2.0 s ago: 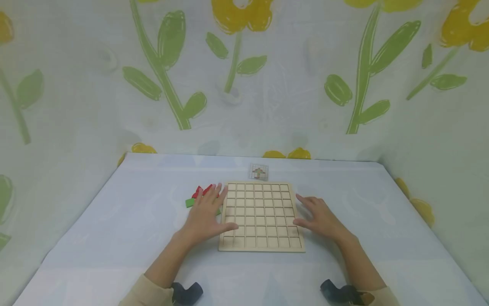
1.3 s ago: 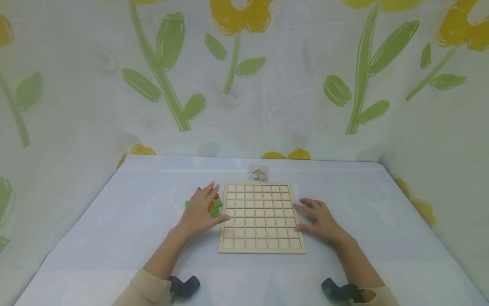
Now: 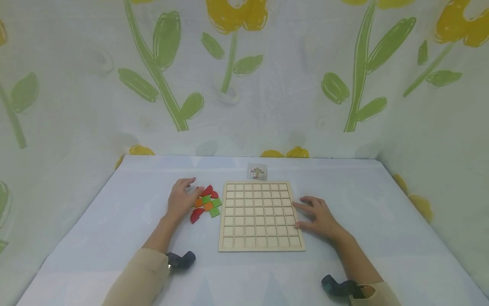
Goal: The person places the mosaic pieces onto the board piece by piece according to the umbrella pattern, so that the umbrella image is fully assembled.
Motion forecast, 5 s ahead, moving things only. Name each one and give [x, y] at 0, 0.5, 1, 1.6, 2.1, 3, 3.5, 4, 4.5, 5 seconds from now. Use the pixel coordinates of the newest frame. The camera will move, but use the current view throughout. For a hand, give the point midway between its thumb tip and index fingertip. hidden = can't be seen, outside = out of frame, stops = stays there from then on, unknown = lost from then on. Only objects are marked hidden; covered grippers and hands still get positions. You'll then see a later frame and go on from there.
red triangle mosaic piece: hidden [196, 188] [195, 188] [195, 186] [196, 184] [207, 183] [217, 183] [232, 183] [246, 187] [253, 190]
left hand: [198, 184] [196, 186] [196, 187] [197, 187] [198, 184] [209, 183] [220, 183] [236, 183] [249, 187] [258, 190]

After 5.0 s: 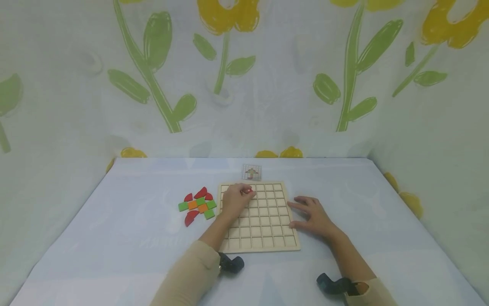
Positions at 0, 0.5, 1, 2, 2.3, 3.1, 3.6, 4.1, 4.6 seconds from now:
left hand: [253, 191] [255, 193] [255, 194] [254, 195] [253, 196] [247, 202] [238, 202] [229, 203] [214, 199]

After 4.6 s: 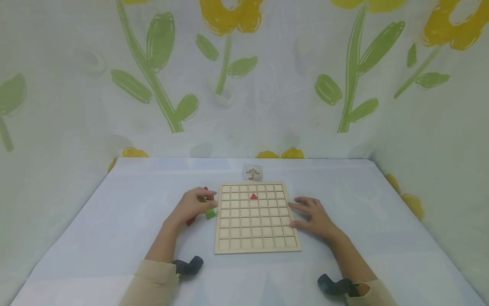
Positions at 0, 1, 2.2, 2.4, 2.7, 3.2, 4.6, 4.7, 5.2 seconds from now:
red quarter-circle mosaic piece: [190, 197] [190, 197] [186, 195] [184, 194] [183, 194] [186, 195] [212, 195] [214, 195] [225, 197]
left hand: [215, 199] [191, 194] [190, 196] [190, 195] [189, 194] [192, 195] [214, 197] [216, 197] [228, 200]

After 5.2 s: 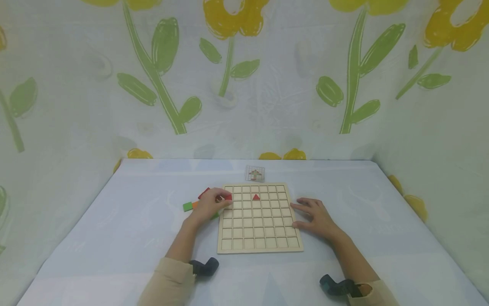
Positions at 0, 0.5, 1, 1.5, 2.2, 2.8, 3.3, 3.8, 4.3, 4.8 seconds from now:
red quarter-circle mosaic piece: [228, 197] [237, 198] [245, 201] [248, 203] stops
left hand: [230, 200] [240, 202] [248, 204] [250, 204] [248, 204] [243, 204] [234, 207] [218, 211] [202, 213] [198, 216]

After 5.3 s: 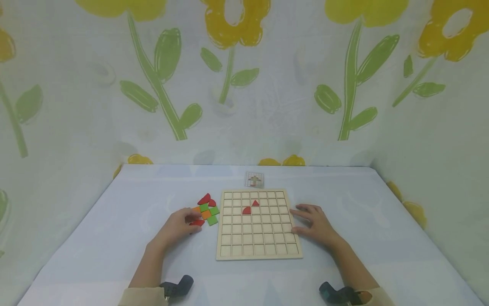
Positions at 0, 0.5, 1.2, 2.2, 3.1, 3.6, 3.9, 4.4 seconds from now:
red quarter-circle mosaic piece: [198, 223] [200, 223] [203, 224] [217, 217] [243, 211] [253, 208] [259, 208] [263, 207]
left hand: [200, 223] [202, 226] [200, 226] [213, 219] [240, 212] [252, 209] [255, 209] [261, 207]

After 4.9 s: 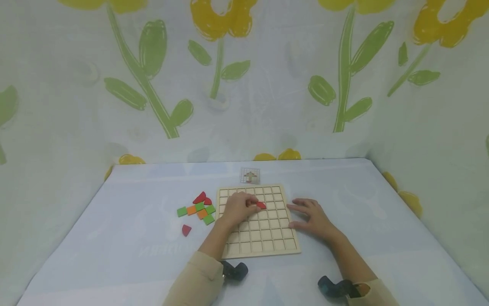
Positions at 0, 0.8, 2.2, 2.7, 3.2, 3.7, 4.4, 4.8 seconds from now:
left hand: [258, 207] [258, 206] [242, 214] [231, 217] [218, 221] [204, 224] [187, 228] [186, 231]

